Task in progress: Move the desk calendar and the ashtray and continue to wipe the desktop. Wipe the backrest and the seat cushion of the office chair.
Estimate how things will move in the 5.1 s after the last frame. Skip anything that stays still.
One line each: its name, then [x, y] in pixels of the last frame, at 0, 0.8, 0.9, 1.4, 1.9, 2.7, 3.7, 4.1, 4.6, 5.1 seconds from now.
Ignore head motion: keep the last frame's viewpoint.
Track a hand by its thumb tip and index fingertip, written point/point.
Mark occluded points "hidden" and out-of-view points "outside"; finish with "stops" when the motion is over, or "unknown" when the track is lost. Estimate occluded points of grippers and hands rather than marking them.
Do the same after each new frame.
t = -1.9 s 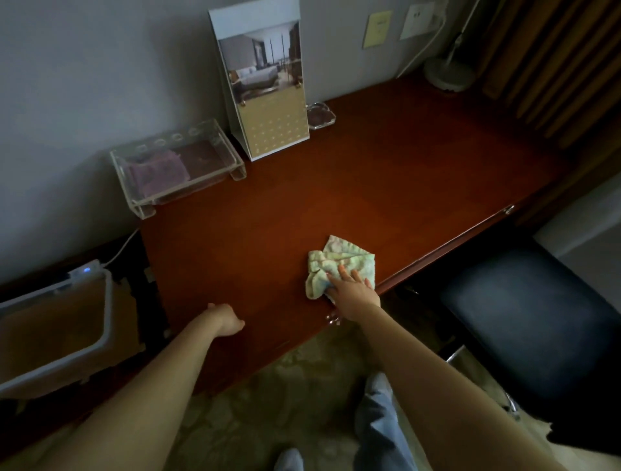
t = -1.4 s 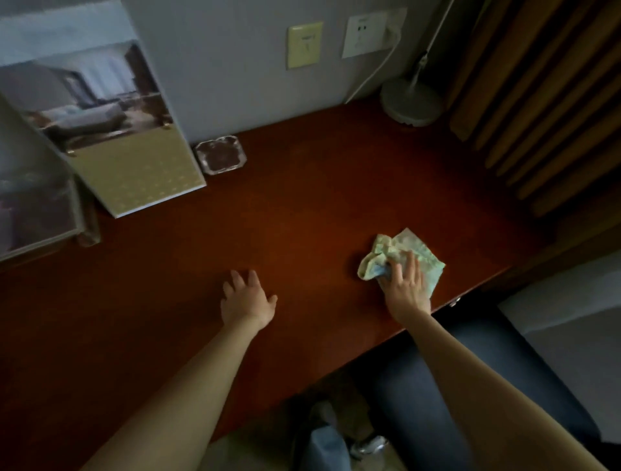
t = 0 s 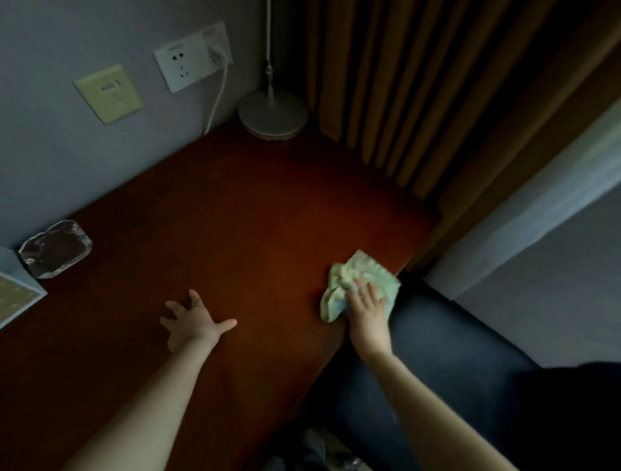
pale green cleaning cloth: [359, 285] outside outside outside outside outside outside outside outside outside
black leather office chair: [485, 403] [485, 403] [485, 403] [485, 403] [485, 403] [485, 403] [588, 457] outside outside outside
left hand: [232, 318]/[190, 286] [264, 414]/[270, 385] [264, 424]/[271, 395] [403, 427]/[397, 415] outside outside outside outside outside outside
right hand: [354, 310]/[347, 284] outside outside outside outside outside outside outside outside outside

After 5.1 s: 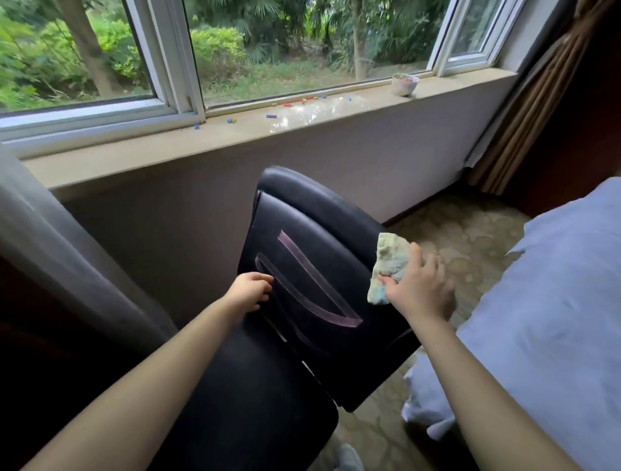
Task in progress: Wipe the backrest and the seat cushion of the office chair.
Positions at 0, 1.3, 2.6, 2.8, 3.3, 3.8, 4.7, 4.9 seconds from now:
pale green cleaning cloth: [393, 267] [316, 196] [334, 204] [317, 203] [221, 201] [300, 293] [302, 296] [281, 268]
black leather office chair: [301, 325] [253, 283] [265, 268] [265, 265] [275, 263] [290, 274] stops
left hand: [266, 291]/[276, 284] [198, 242]/[194, 235] [220, 189]/[240, 158] [218, 197]/[234, 166] [197, 213]/[190, 191] [217, 267]/[215, 247] [211, 301]/[211, 282] [216, 297]/[217, 278]
right hand: [383, 277]/[417, 246] [320, 205]/[318, 174] [330, 213]/[330, 184] [319, 211]/[304, 192] [209, 211]/[188, 203] [314, 310]/[310, 305] [293, 311]/[294, 301] [274, 285]/[270, 282]

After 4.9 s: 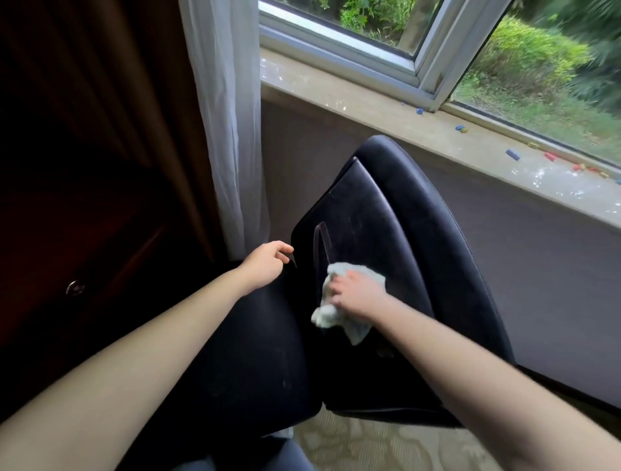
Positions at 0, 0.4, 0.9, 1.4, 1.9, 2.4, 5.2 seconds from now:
pale green cleaning cloth: [347, 301] [362, 210] [394, 346] [347, 213] [377, 353] [364, 259] [398, 330]
left hand: [271, 264]/[292, 251] [325, 280]/[330, 252] [347, 294]/[359, 262] [335, 284]/[334, 254] [328, 266]/[332, 239] [320, 281]/[331, 257] [454, 249]/[481, 252]
right hand: [322, 308]/[328, 301] [347, 214]/[342, 207] [388, 357]/[373, 349] [339, 210]/[339, 202] [382, 362]/[368, 361] [350, 263]/[344, 253] [404, 353]/[408, 313]

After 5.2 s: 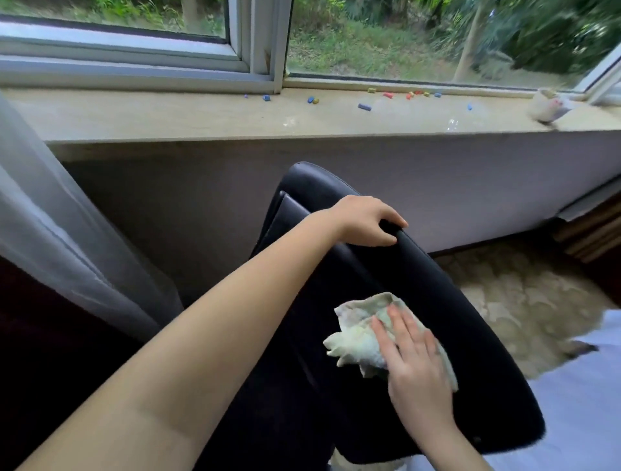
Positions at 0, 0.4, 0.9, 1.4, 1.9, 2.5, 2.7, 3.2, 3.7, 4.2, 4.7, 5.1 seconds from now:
pale green cleaning cloth: [383, 335] [384, 319] [280, 239] outside [239, 231] [50, 325] [124, 325] [309, 331] [144, 286] [288, 342] [337, 242] [327, 251]
black leather office chair: [335, 359] [309, 331] [202, 308] [113, 325] [95, 340] [137, 327] [158, 319] [228, 295] [241, 296] [247, 297] [246, 311] [253, 313]
left hand: [386, 233]/[405, 223] [337, 200]/[347, 178] [126, 161]/[156, 144] outside/[14, 167] [13, 192]/[20, 165] [45, 179]/[55, 155] [73, 172]/[82, 146] [175, 159]/[182, 142] [190, 158]/[197, 140] [209, 158]/[215, 139] [204, 159]/[206, 140] [243, 174]/[207, 141]
right hand: [400, 353]/[381, 312] [405, 330]/[385, 298] [294, 251]/[274, 223] outside [236, 255]/[260, 227] [68, 330]/[33, 318] [140, 334]/[137, 323] [306, 337]/[309, 335] [132, 292]/[129, 283] [290, 357]/[270, 337] [344, 239]/[327, 224] [334, 253]/[312, 238]

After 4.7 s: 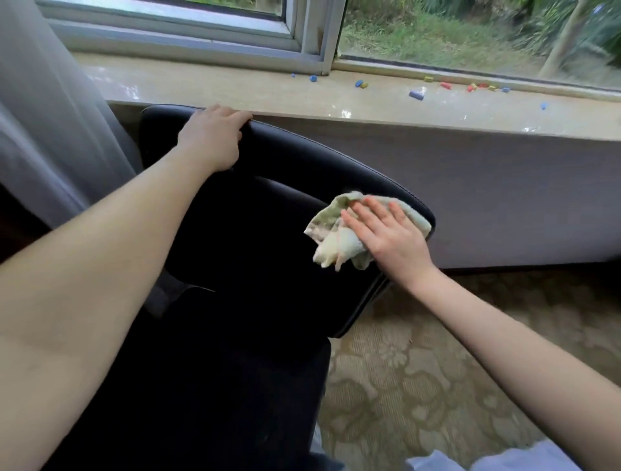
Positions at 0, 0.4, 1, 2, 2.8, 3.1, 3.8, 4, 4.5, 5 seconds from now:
pale green cleaning cloth: [359, 229] [348, 238] [322, 308] [356, 173] [359, 309] [382, 232] [325, 161] [346, 168] [315, 271] [290, 322]
black leather office chair: [257, 282] [262, 285] [281, 270] [296, 265] [274, 288] [246, 297] [251, 290] [261, 294] [318, 325] [314, 338]
left hand: [239, 129]/[245, 111] [274, 148]/[246, 113] [256, 144]/[227, 110] [254, 143]/[222, 108] [330, 200]/[330, 165] [227, 290]/[226, 262] [178, 407]/[168, 398] [178, 389]/[165, 388] [198, 334]/[175, 336] [211, 351]/[183, 343]
right hand: [367, 227]/[352, 210] [355, 240]/[335, 222] [314, 308]/[316, 306] [365, 174]/[369, 154] [357, 306]/[353, 303] [376, 239]/[394, 231] [327, 162]/[349, 141] [346, 166]/[376, 152] [308, 277]/[310, 245] [280, 328]/[284, 316]

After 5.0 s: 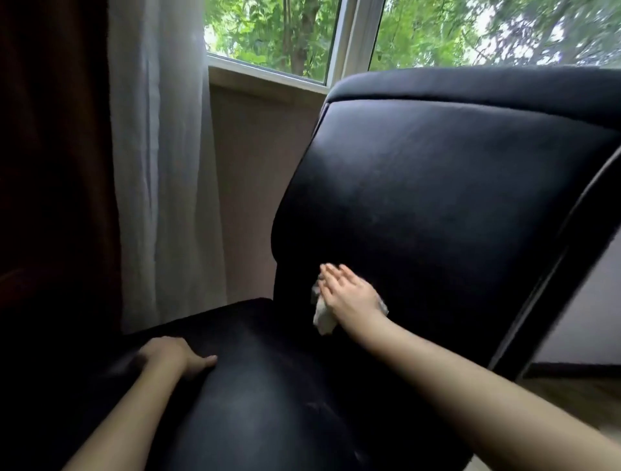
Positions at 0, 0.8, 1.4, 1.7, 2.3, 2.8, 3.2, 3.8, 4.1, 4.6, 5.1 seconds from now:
pale green cleaning cloth: [338, 305] [326, 178] [330, 258] [484, 126] [429, 325] [511, 170] [393, 336] [379, 388] [372, 402] [324, 430] [322, 420]
left hand: [220, 353]/[175, 350] [220, 360]/[175, 344] [214, 349]/[186, 342] [267, 309]/[246, 300] [372, 270]/[379, 235] [354, 289]/[372, 239] [320, 305]/[342, 267] [60, 425]/[21, 417] [34, 422]/outside outside outside
right hand: [326, 305]/[328, 307] [309, 203]/[304, 175] [347, 244]/[368, 240] [478, 119]/[474, 98] [449, 387]/[438, 352] [494, 193]/[492, 158] [380, 356]/[380, 352] [367, 405]/[352, 387] [374, 415]/[355, 383] [335, 452]/[316, 427] [326, 447]/[316, 421]

